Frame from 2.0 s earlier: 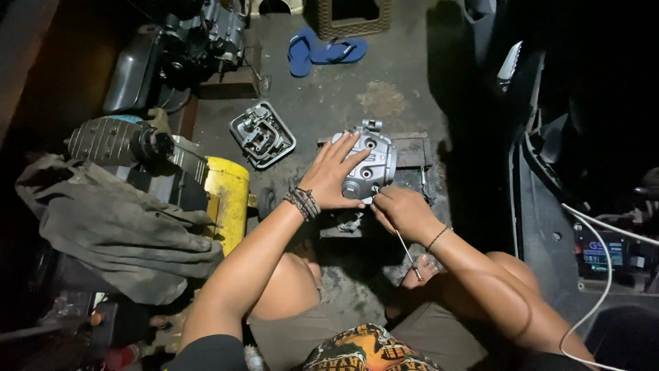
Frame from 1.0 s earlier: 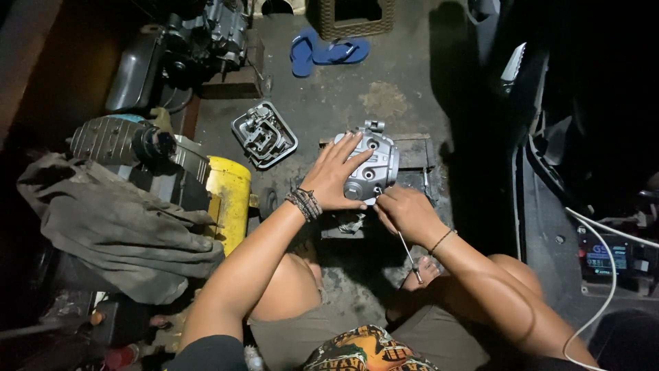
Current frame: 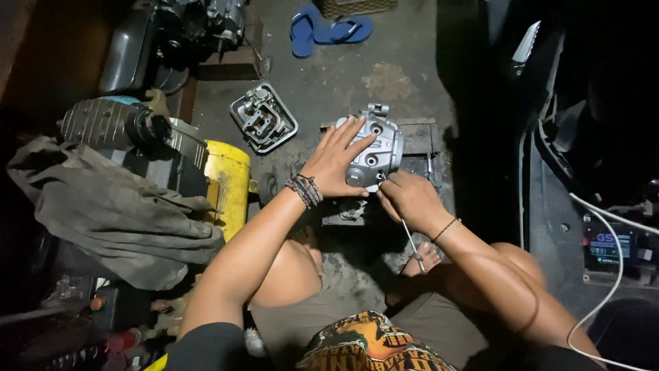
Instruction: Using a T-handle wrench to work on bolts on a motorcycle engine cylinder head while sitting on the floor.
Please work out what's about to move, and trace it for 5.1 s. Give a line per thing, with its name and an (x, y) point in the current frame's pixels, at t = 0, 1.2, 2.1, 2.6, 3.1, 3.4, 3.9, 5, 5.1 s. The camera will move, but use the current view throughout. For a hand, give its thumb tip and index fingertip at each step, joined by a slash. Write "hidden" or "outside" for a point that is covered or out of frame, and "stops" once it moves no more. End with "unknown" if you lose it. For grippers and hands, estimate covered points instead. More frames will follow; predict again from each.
T-handle wrench: (405, 226) (406, 225) (406, 226) (411, 225) (407, 226) (412, 226) (438, 204) (419, 194) (414, 197)
left hand: (367, 193)/(376, 133) (366, 194)/(375, 133) (366, 193)/(376, 134) (368, 192)/(376, 133) (368, 193)/(376, 134) (369, 194)/(376, 135) (345, 147)/(337, 117) (339, 131)/(333, 116) (339, 133)/(336, 119)
right hand: (383, 193)/(391, 195) (382, 193)/(389, 195) (382, 194)/(389, 197) (382, 194)/(390, 199) (382, 193)/(392, 199) (384, 194)/(393, 200) (417, 167)/(405, 148) (397, 167)/(397, 143) (390, 172)/(392, 145)

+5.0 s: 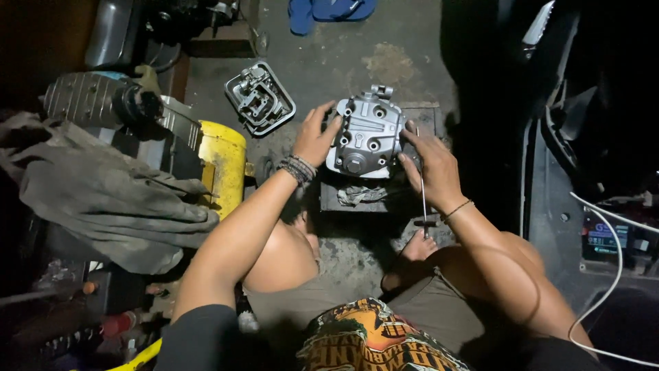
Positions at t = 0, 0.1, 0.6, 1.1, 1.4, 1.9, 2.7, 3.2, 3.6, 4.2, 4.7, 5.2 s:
T-handle wrench: (422, 185) (417, 189) (412, 191) (430, 191) (417, 189) (426, 181) (468, 182) (446, 202) (413, 193) (395, 189) (399, 200) (400, 204)
small grey rag: (361, 195) (361, 195) (361, 195) (361, 195) (361, 195) (361, 195) (394, 189) (407, 174) (402, 176) (381, 184) (382, 186) (386, 188)
left hand: (342, 119)/(335, 103) (341, 121)/(338, 106) (341, 126)/(343, 107) (343, 128)/(346, 110) (342, 126)/(345, 108) (348, 131)/(342, 116) (375, 229)/(375, 202) (378, 208)/(391, 185) (380, 192)/(392, 174) (373, 172)/(384, 123) (371, 175)/(383, 126) (371, 176)/(384, 129)
right hand: (401, 158)/(402, 133) (394, 162)/(397, 134) (396, 163)/(397, 132) (408, 159)/(412, 130) (395, 165)/(407, 129) (403, 153)/(409, 116) (447, 142)/(433, 121) (418, 169)/(427, 168) (403, 172)/(413, 165) (398, 174)/(400, 164) (400, 168)/(398, 168) (403, 167)/(401, 168)

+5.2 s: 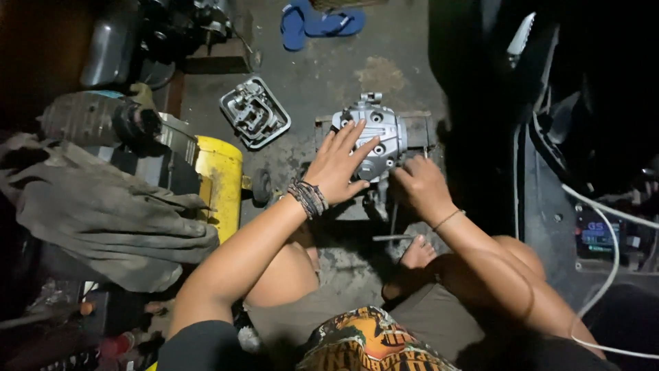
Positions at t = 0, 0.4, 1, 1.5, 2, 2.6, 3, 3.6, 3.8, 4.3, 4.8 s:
T-handle wrench: (395, 208) (385, 211) (387, 209) (393, 209) (406, 197) (412, 178) (411, 167) (402, 173) stops
small grey rag: (381, 194) (369, 197) (379, 192) (378, 193) (380, 182) (339, 127) (338, 126) (348, 126) (378, 130) (396, 145) (397, 125)
left hand: (366, 182)/(376, 135) (365, 181)/(377, 135) (365, 183)/(377, 137) (364, 181)/(376, 135) (387, 181)/(373, 171) (330, 128)/(325, 132) (332, 125)/(325, 130) (347, 129)/(338, 132) (383, 150)/(370, 148) (381, 162)/(371, 109) (385, 152)/(373, 108)
right hand: (397, 171)/(395, 173) (381, 183)/(381, 183) (390, 180)/(389, 178) (394, 177)/(396, 176) (397, 166)/(398, 159) (419, 153)/(416, 149) (419, 148)/(411, 142) (403, 146)/(408, 117) (382, 170)/(382, 138) (409, 156)/(397, 131) (409, 149)/(404, 125)

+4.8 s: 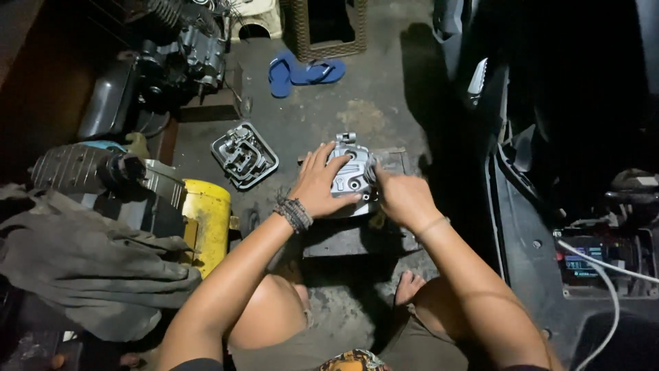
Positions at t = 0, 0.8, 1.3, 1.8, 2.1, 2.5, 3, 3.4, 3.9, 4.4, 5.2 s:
small grey rag: (372, 171) (362, 160) (358, 160) (379, 160) (355, 152) (364, 151) (360, 150) (363, 151) (357, 150) (354, 147) (346, 152)
left hand: (361, 197)/(348, 157) (355, 146)/(342, 140) (349, 144)/(343, 136) (346, 141)/(344, 137) (336, 134)/(343, 130) (338, 134)/(343, 131) (338, 135)/(342, 133) (339, 136)/(342, 133) (336, 133)/(340, 130) (328, 132)/(340, 130) (330, 135)/(340, 131)
right hand: (385, 193)/(379, 170) (360, 167)/(368, 145) (354, 177)/(368, 146) (390, 149)/(394, 149) (356, 168)/(353, 149) (364, 171)/(355, 162) (364, 170)/(352, 159) (369, 170)/(353, 160) (358, 165)/(349, 153) (360, 151)/(358, 147) (357, 167)/(344, 148)

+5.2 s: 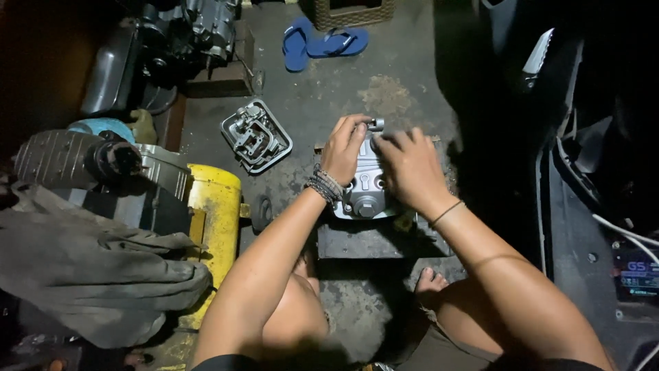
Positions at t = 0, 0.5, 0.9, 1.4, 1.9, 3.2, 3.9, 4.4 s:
small grey rag: (379, 144) (373, 131) (374, 157) (369, 169) hidden (353, 166) (368, 165) (359, 138)
left hand: (362, 125)/(372, 119) (345, 123)/(361, 112) (349, 122)/(360, 112) (352, 125)/(361, 115) (346, 131)/(363, 120) (347, 130)/(361, 123) stops
right hand: (390, 162)/(377, 140) (381, 148)/(372, 126) (383, 163)/(380, 150) (373, 177)/(365, 156) (366, 170)/(362, 162) (362, 179)/(360, 163) (374, 173)/(374, 156) (358, 173)/(355, 156)

